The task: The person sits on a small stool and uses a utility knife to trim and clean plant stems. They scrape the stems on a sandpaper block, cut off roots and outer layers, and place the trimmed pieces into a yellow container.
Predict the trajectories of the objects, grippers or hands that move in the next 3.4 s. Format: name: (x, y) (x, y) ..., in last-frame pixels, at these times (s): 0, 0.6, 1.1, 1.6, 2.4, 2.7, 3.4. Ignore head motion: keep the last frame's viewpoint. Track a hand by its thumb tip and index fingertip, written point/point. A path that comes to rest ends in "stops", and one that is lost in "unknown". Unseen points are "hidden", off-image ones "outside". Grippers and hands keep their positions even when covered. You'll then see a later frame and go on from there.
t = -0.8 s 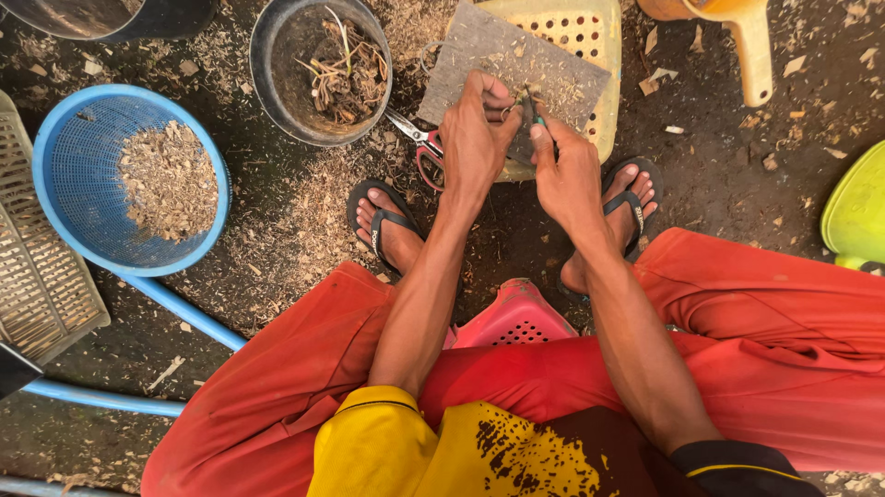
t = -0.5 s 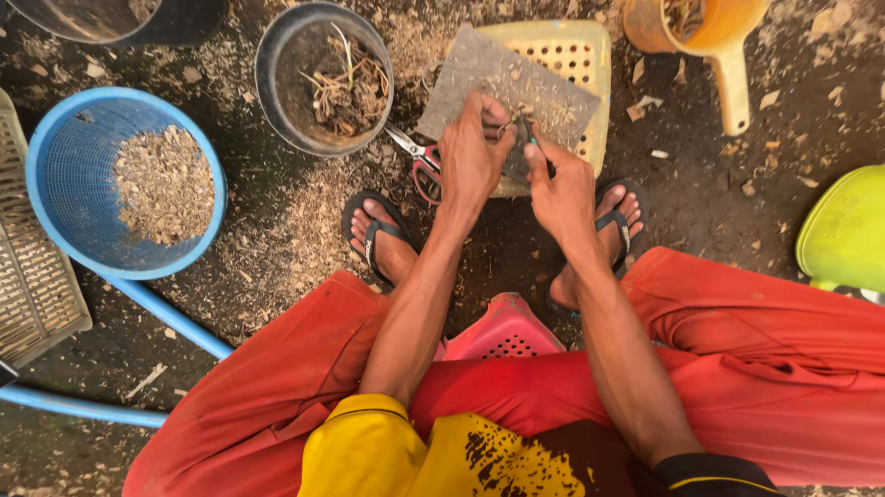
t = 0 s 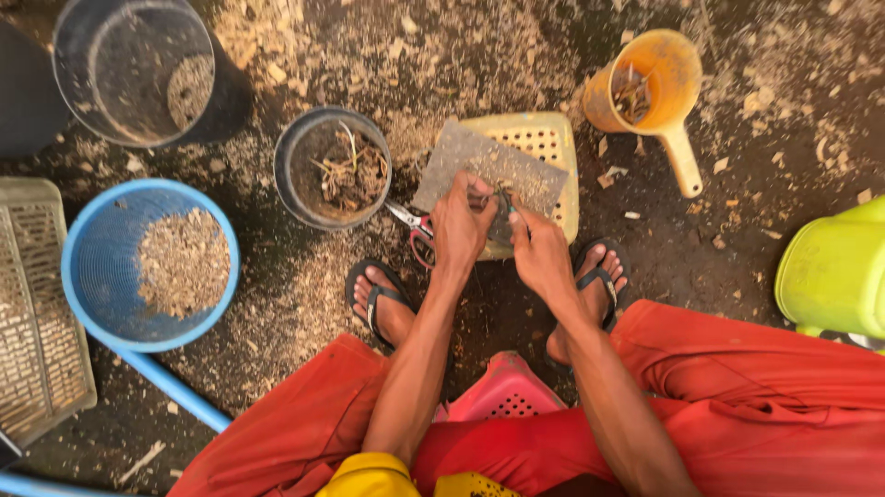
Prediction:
teal utility knife: (510, 211) (512, 211) (508, 213) (513, 220) (568, 192) (685, 146) (579, 158)
small plant stem piece: (485, 199) (487, 197) (487, 203) (485, 196) (511, 196) hidden hidden
left hand: (493, 197)/(480, 188) (495, 197)/(482, 192) (497, 200)/(483, 198) (495, 197)/(481, 192) (531, 205)/(506, 186) (501, 181)/(482, 154) (543, 203)/(544, 178)
right hand: (514, 217)/(513, 194) (512, 212)/(515, 193) (509, 215)/(518, 193) (515, 230)/(518, 210) (532, 195)/(542, 193) (676, 108)/(690, 112) (567, 138)/(556, 142)

